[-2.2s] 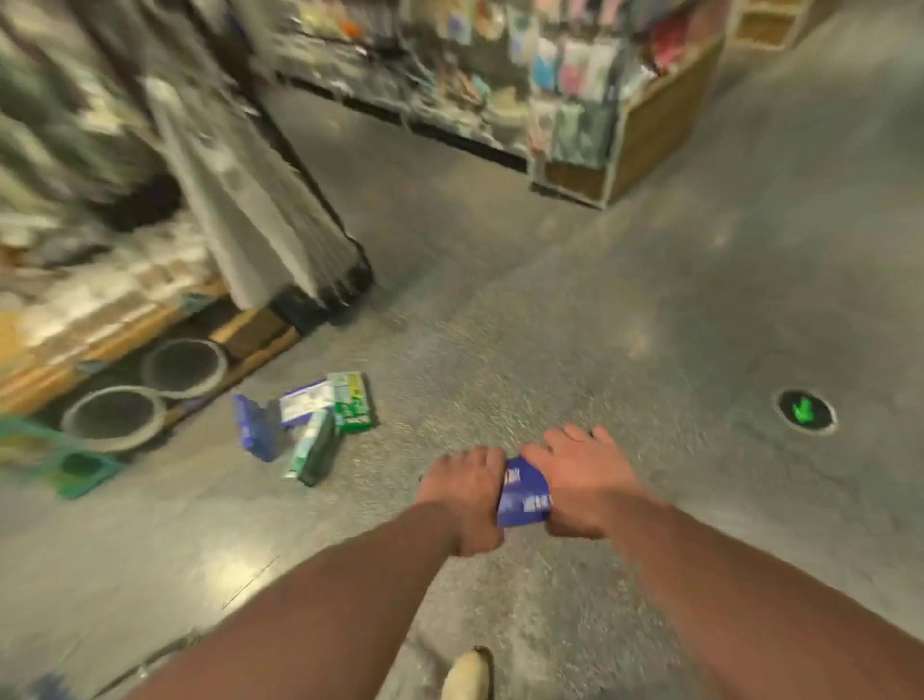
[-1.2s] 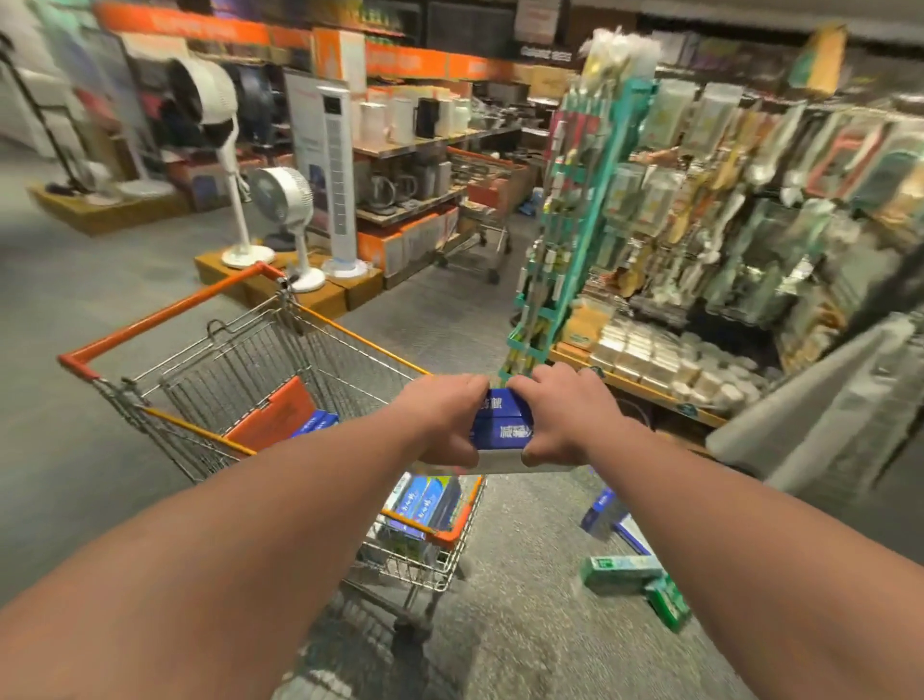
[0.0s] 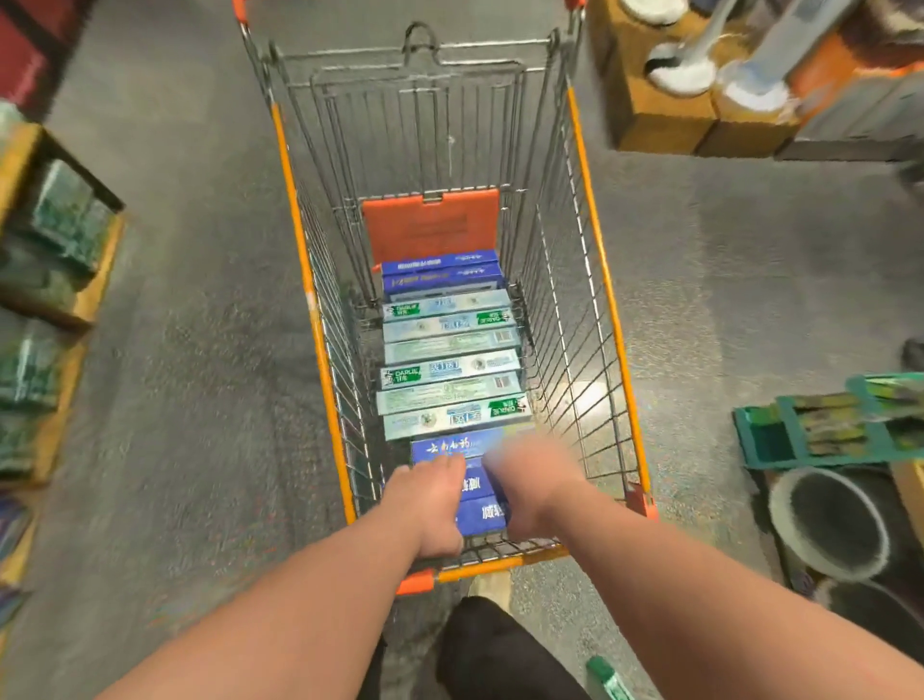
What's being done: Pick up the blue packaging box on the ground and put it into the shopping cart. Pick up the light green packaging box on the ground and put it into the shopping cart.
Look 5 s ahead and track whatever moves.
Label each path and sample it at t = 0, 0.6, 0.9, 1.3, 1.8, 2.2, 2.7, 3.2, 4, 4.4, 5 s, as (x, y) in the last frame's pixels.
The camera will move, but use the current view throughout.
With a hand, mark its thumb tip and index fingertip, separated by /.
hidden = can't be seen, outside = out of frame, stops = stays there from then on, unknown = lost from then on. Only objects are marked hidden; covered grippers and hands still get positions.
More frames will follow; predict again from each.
pair of blue toothpaste boxes: (478, 498) (481, 509) (483, 516) (488, 546) (489, 528) (497, 499) (492, 482) (485, 479) (482, 505) (527, 510) (527, 510)
left hand: (455, 529)/(455, 483) (459, 535)/(461, 491) (472, 548)/(465, 498) (497, 544)/(469, 511) (482, 529)/(460, 504) (487, 503)/(470, 478) (476, 487)/(463, 453) (492, 468)/(467, 436) (457, 452)/(445, 433) (514, 457)/(486, 425) outside
right hand: (513, 528)/(499, 469) (514, 538)/(494, 473) (522, 552)/(500, 482) (496, 555)/(495, 519) (503, 523)/(526, 503) (511, 498)/(527, 482) (523, 486)/(513, 435) (522, 443)/(515, 433) (496, 445)/(502, 400) (548, 466)/(564, 393) outside

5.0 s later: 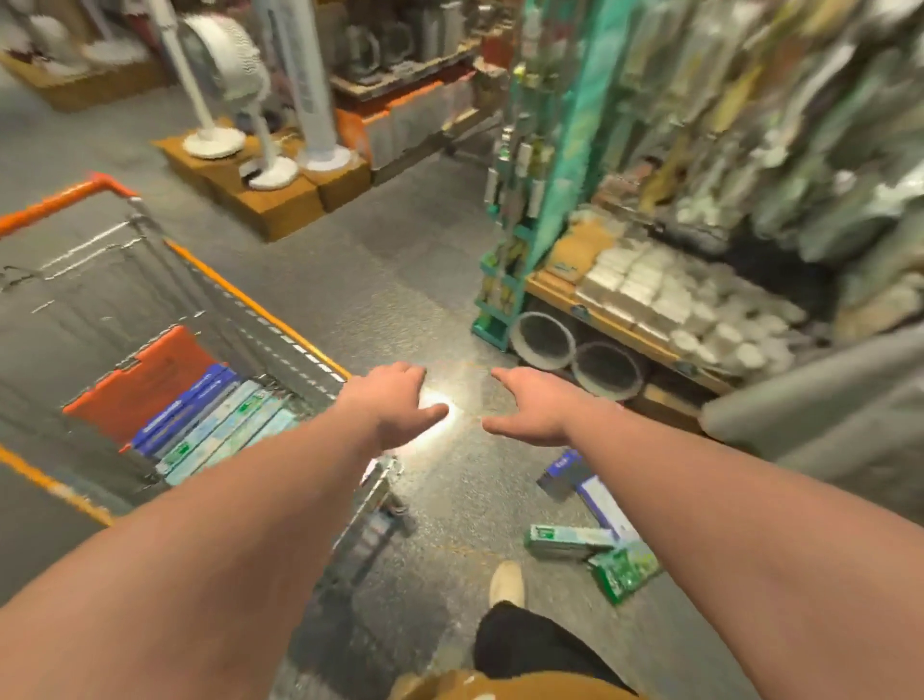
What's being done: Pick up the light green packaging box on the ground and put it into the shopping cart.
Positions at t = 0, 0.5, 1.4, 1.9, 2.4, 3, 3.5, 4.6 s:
light green toothpaste box: (570, 541) (570, 541) (570, 541) (552, 556) (563, 540) (559, 547) (564, 545) (584, 331)
light green toothpaste box: (628, 569) (628, 569) (628, 569) (633, 551) (626, 537) (593, 542) (580, 537) (663, 329)
left hand: (449, 405)/(421, 374) (666, 422)/(637, 393) (603, 512)/(589, 490) (581, 545)/(573, 530) (592, 528)/(583, 516) (573, 546)/(565, 513) (569, 540)/(565, 507) (630, 351)/(615, 312)
right hand: (481, 422)/(492, 363) (708, 438)/(713, 399) (636, 516)/(630, 498) (633, 550)/(619, 547) (625, 549)/(614, 508) (596, 555)/(585, 511) (589, 552)/(587, 512) (666, 344)/(648, 304)

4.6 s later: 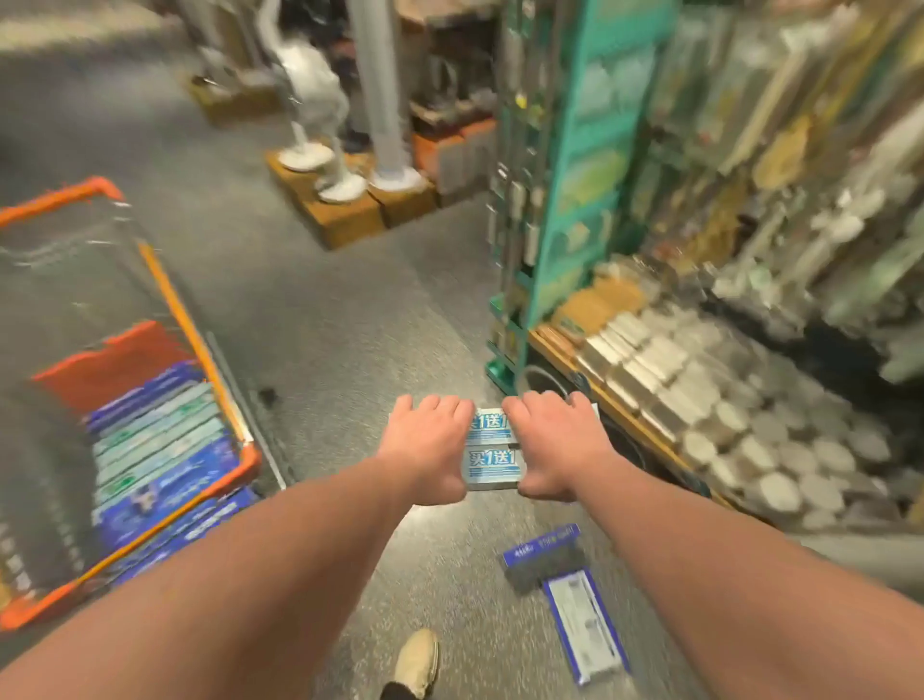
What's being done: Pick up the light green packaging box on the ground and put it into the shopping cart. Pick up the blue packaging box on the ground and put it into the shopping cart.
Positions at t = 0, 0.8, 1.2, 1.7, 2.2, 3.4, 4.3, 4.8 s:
light green toothpaste box: (492, 426) outside outside (98, 416) (113, 445) (119, 444) (57, 405) hidden
light green toothpaste box: (492, 465) outside outside (112, 433) (126, 460) (131, 461) (62, 424) hidden
left hand: (463, 479)/(462, 426) outside outside (94, 450)/(79, 425) (103, 481)/(96, 444) (105, 482)/(104, 446) (50, 437)/(37, 381) (168, 457)/(192, 355)
right hand: (514, 481)/(512, 423) outside (10, 413)/outside (125, 424)/(115, 400) (139, 453)/(130, 430) (147, 453)/(135, 432) (65, 412)/(86, 355) (187, 456)/(249, 362)

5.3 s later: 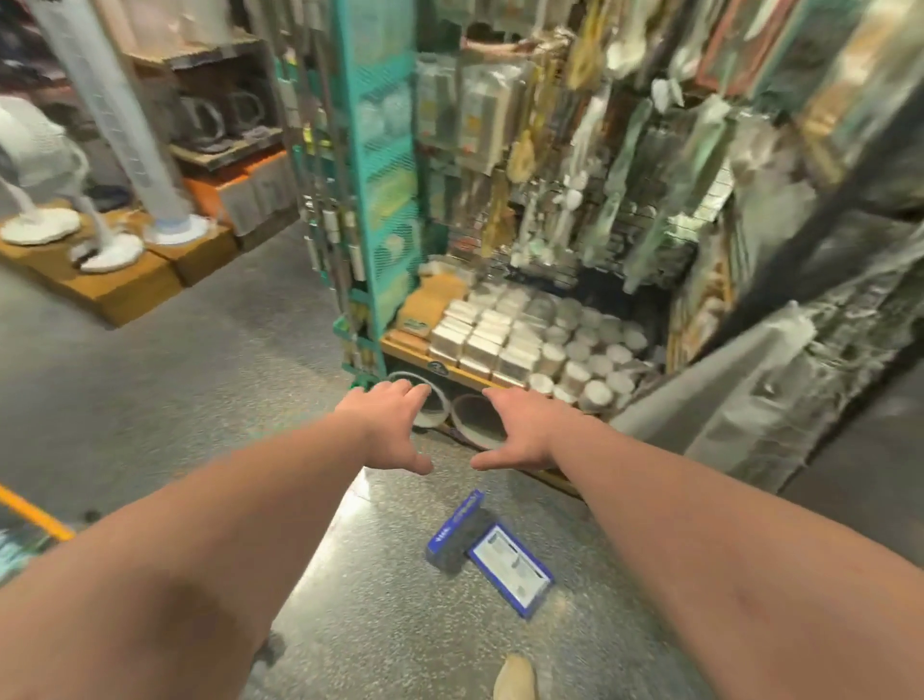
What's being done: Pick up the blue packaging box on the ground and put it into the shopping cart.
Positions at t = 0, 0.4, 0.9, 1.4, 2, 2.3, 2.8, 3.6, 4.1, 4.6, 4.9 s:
blue toothpaste box: (511, 569) (511, 569) (511, 569) (507, 562) (503, 550) (483, 541) (462, 529) (461, 532) (447, 410) (211, 291) outside
blue toothpaste box: (456, 528) (456, 528) (456, 528) (456, 528) (456, 528) (456, 528) (453, 524) (458, 529) (443, 409) (201, 285) outside
left hand: (437, 466)/(427, 380) (518, 496)/(502, 449) (507, 533)/(511, 511) (499, 556)/(508, 532) (488, 549)/(490, 536) (470, 562)/(468, 545) (451, 547)/(446, 527) (457, 537)/(446, 518) (441, 421)/(425, 403) (213, 320)/(166, 293) outside
right hand: (466, 466)/(485, 390) (542, 480)/(555, 438) (529, 543)/(549, 522) (509, 573)/(529, 553) (515, 557)/(509, 541) (500, 537)/(490, 532) (477, 524)/(464, 510) (466, 532)/(461, 514) (457, 412)/(447, 396) (246, 296)/(217, 271) outside

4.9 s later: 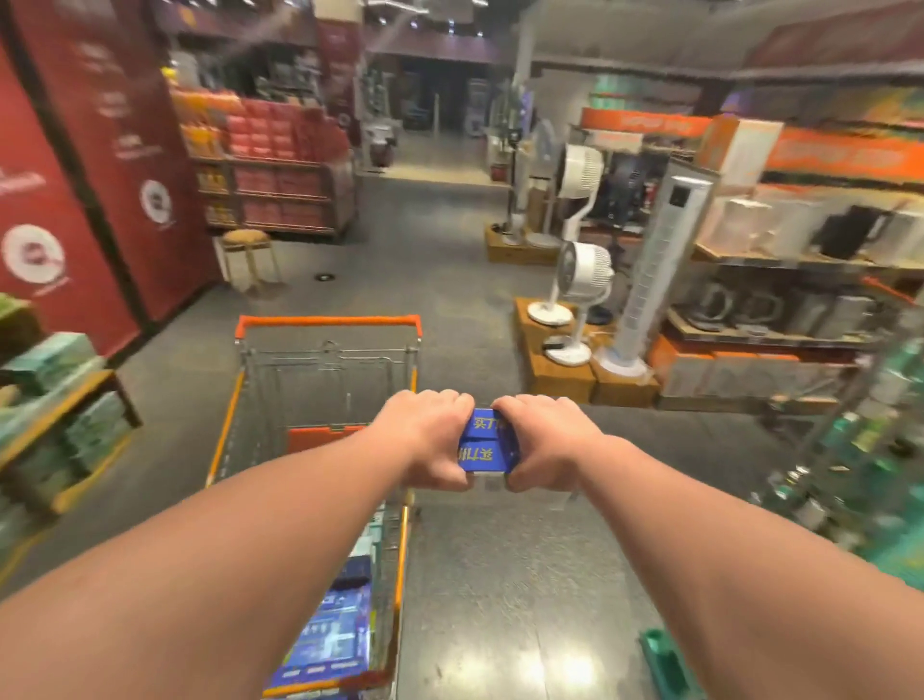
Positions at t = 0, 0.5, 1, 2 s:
blue toothpaste box: (484, 458) (389, 381) (349, 365) (324, 434)
blue toothpaste box: (484, 424) (389, 352) (351, 335) (323, 412)
left hand: (473, 476)/(460, 429) (381, 395)/(369, 364) (346, 373)/(331, 349) (314, 440)/(315, 420)
right hand: (511, 478)/(503, 433) (410, 390)/(398, 358) (365, 367)/(357, 347) (328, 434)/(330, 413)

